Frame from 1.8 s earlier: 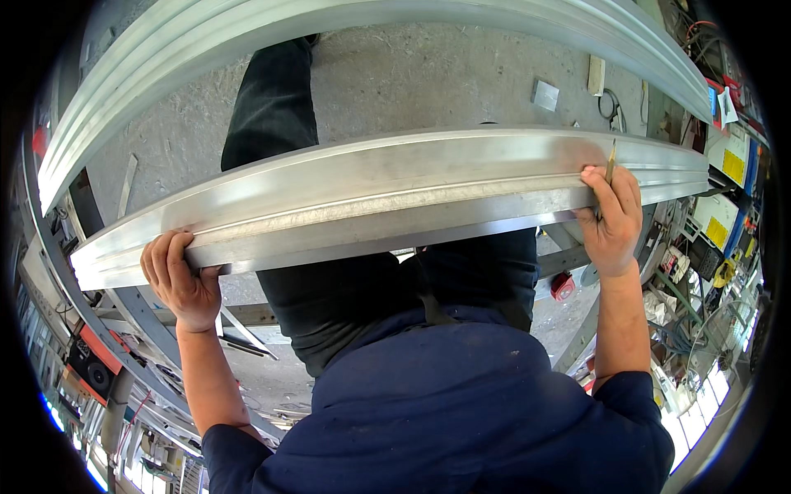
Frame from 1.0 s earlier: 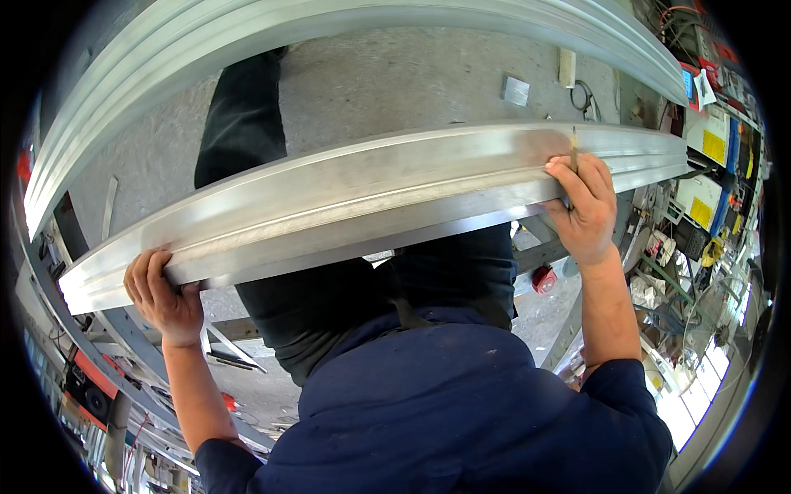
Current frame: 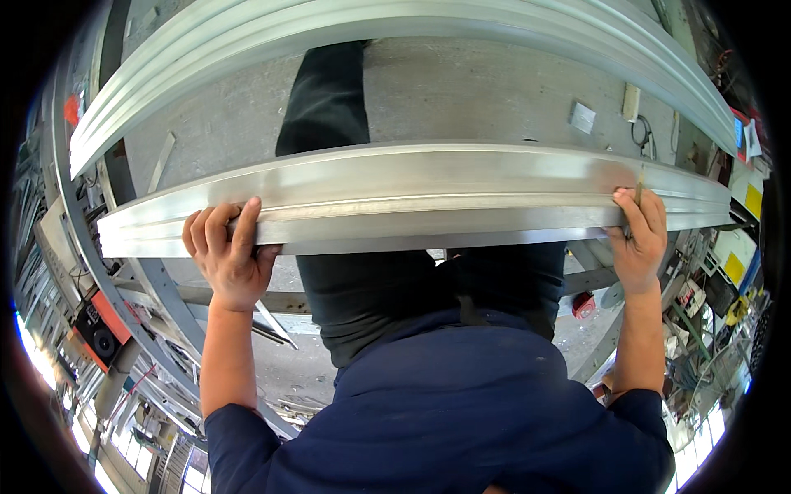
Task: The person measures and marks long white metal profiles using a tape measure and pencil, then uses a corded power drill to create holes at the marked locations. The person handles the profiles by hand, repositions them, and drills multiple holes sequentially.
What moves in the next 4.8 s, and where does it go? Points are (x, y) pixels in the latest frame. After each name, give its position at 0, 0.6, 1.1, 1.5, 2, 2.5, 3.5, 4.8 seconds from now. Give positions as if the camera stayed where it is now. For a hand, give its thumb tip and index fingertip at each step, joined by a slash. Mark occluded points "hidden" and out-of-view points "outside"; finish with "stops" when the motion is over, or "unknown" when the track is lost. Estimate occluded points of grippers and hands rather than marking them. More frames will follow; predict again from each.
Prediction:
narrow metal bar: (433, 217) (437, 218) (419, 216) (366, 228) (393, 218) (412, 218) (446, 213) (399, 218)
wooden pencil: (638, 194) (639, 192) (530, 162) (332, 171) (372, 154) (588, 191) (586, 194) (441, 167)
left hand: (285, 239)/(256, 197) (359, 242)/(355, 212) (360, 238)/(360, 209) (362, 235)/(365, 204) (361, 233)/(365, 206) (368, 255)/(356, 214) (334, 233)/(351, 208) (372, 240)/(364, 208)
right hand: (608, 225)/(619, 196) (609, 225)/(620, 196) (509, 175)/(495, 161) (327, 189)/(336, 187) (351, 180)/(348, 171) (556, 228)/(570, 195) (561, 230)/(570, 201) (427, 181)/(417, 164)

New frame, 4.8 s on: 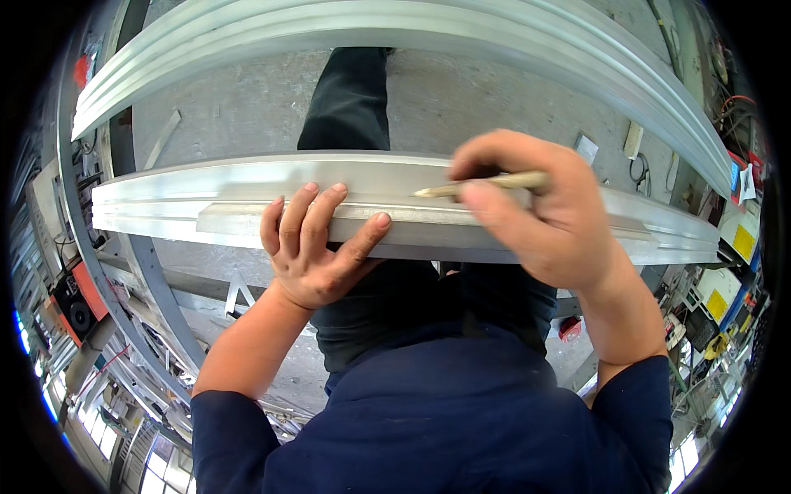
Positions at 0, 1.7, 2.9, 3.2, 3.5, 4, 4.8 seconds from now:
narrow metal bar: (426, 227) (465, 233) (733, 232) (714, 225) (714, 216) stops
wooden pencil: (484, 184) (674, 225) (680, 258) (673, 246) (668, 304) (612, 356) (580, 320)
left hand: (386, 246)/(388, 213) (379, 247)/(371, 211) (318, 284)/(257, 273) (317, 282)/(275, 264) (292, 267)/(261, 251) (314, 250)/(298, 232) (458, 330)/(455, 319)
right hand: (473, 196)/(459, 178) (664, 220)/(657, 218) (658, 254)/(675, 245) (647, 246)/(667, 237) (669, 294)/(675, 290) (613, 350)/(615, 346) (551, 335)/(573, 309)

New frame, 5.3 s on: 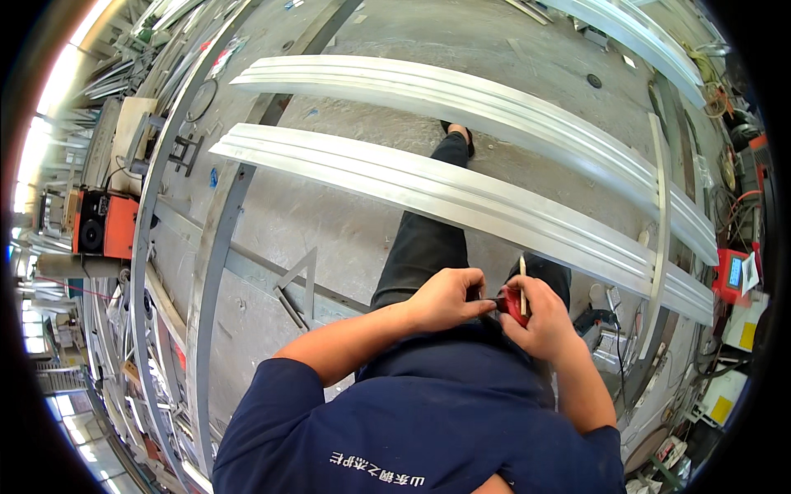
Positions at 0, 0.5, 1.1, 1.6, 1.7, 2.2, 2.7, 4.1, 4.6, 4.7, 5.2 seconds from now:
wooden pencil: (523, 284) (628, 306) (569, 241) (594, 250) (594, 249) (600, 230) (616, 215) (605, 217) (507, 182) (496, 185) (481, 189)
red tape measure: (513, 304) (618, 347) (562, 299) (581, 295) (583, 293) (585, 284) (588, 272) (590, 247) (593, 254) stops
left hand: (488, 304)/(478, 300) (227, 176)/(233, 176) (267, 162)/(275, 167) (268, 159)/(274, 165) (266, 159)/(274, 166) (269, 158)/(274, 169) (414, 208)/(399, 192) (534, 258)/(552, 234) (543, 261)/(560, 235) (548, 261)/(562, 232) (548, 266)/(561, 234)
right hand: (508, 317)/(514, 286) (619, 335)/(620, 330) (563, 270)/(564, 268) (581, 273)/(583, 271) (583, 271)/(584, 269) (582, 265)/(590, 255) (580, 245)/(597, 222) (605, 219)/(596, 200) (493, 182)/(485, 181) (481, 184)/(474, 183) (464, 190)/(463, 189)

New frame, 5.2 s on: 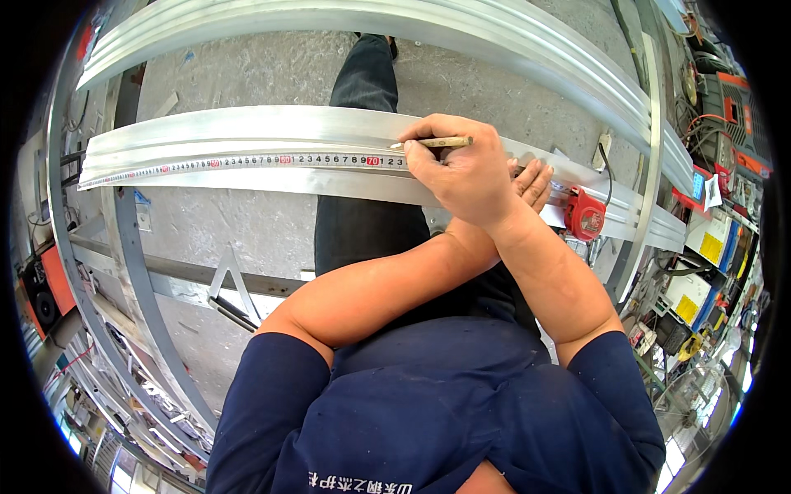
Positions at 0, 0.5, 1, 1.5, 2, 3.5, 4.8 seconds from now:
wooden pencil: (435, 143) (431, 147) (431, 146) (429, 147) (434, 144) (644, 219) (632, 219)
red tape measure: (585, 215) (585, 215) (584, 215) (585, 215) (584, 214) (631, 228) (632, 230)
left hand: (526, 221)/(543, 182) (528, 223)/(544, 184) (527, 221)/(543, 182) (527, 220)/(542, 183) (527, 220)/(543, 183) (568, 228)/(588, 203) (568, 235)/(588, 212)
right hand: (408, 149)/(405, 145) (407, 153)/(405, 151) (407, 153)/(406, 151) (405, 152)/(405, 150) (410, 150)/(407, 147) (623, 234)/(644, 203) (618, 209)/(617, 195)

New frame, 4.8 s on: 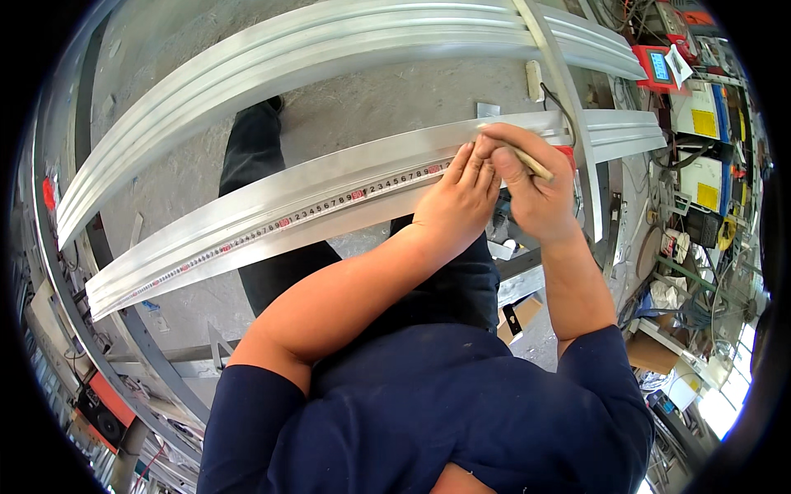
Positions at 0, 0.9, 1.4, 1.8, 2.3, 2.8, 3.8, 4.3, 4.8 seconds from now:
wooden pencil: (522, 156) (408, 156) (406, 157) (405, 158) (406, 158) (408, 161) (548, 143) (506, 219) (461, 245)
red tape measure: (564, 158) (547, 166) (547, 166) (547, 165) (546, 166) (547, 165) (539, 161) (499, 251) (450, 268)
left hand: (484, 201)/(497, 164) (494, 182)/(502, 146) (495, 180)/(503, 147) (496, 179)/(501, 146) (495, 180)/(502, 148) (494, 177)/(501, 148) (482, 188)/(498, 149) (254, 290)/(253, 274) (298, 318)/(276, 290)
right hand: (493, 153)/(486, 137) (388, 171)/(387, 170) (386, 172)/(386, 169) (385, 172)/(389, 171) (386, 173)/(384, 167) (385, 175)/(384, 168) (519, 161)/(539, 124) (484, 238)/(498, 207) (439, 271)/(444, 236)

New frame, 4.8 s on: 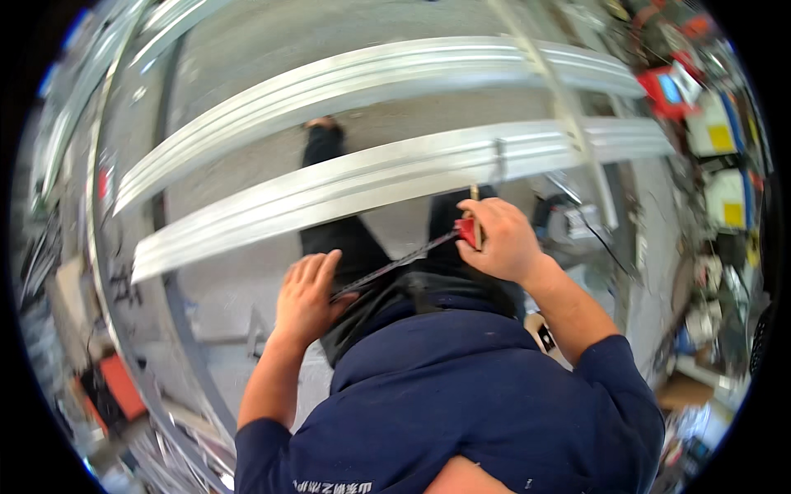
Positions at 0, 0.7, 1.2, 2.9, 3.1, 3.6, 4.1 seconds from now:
long ribbed white metal profile: (402, 170) (402, 170) (402, 170) (331, 175) (330, 171) (331, 158) (316, 148)
narrow metal bar: (562, 101) (562, 101) (537, 73) (377, 63) stops
wooden pencil: (476, 216) (569, 268) (584, 174) (499, 115) (494, 106) (484, 84) (479, 75)
red tape measure: (467, 230) (557, 274) (566, 277) stops
left hand: (336, 295)/(320, 263) (280, 249)/(256, 208) (280, 271)/(250, 235) (239, 242)/(228, 200) (237, 240)/(226, 194) (237, 220)/(225, 185) (236, 211)/(227, 175)
right hand: (460, 242)/(461, 208) (548, 275)/(570, 259) (572, 183)/(587, 171) (493, 159)/(484, 122) (494, 151)/(481, 116) (494, 133)/(475, 94) (495, 123)/(475, 81)

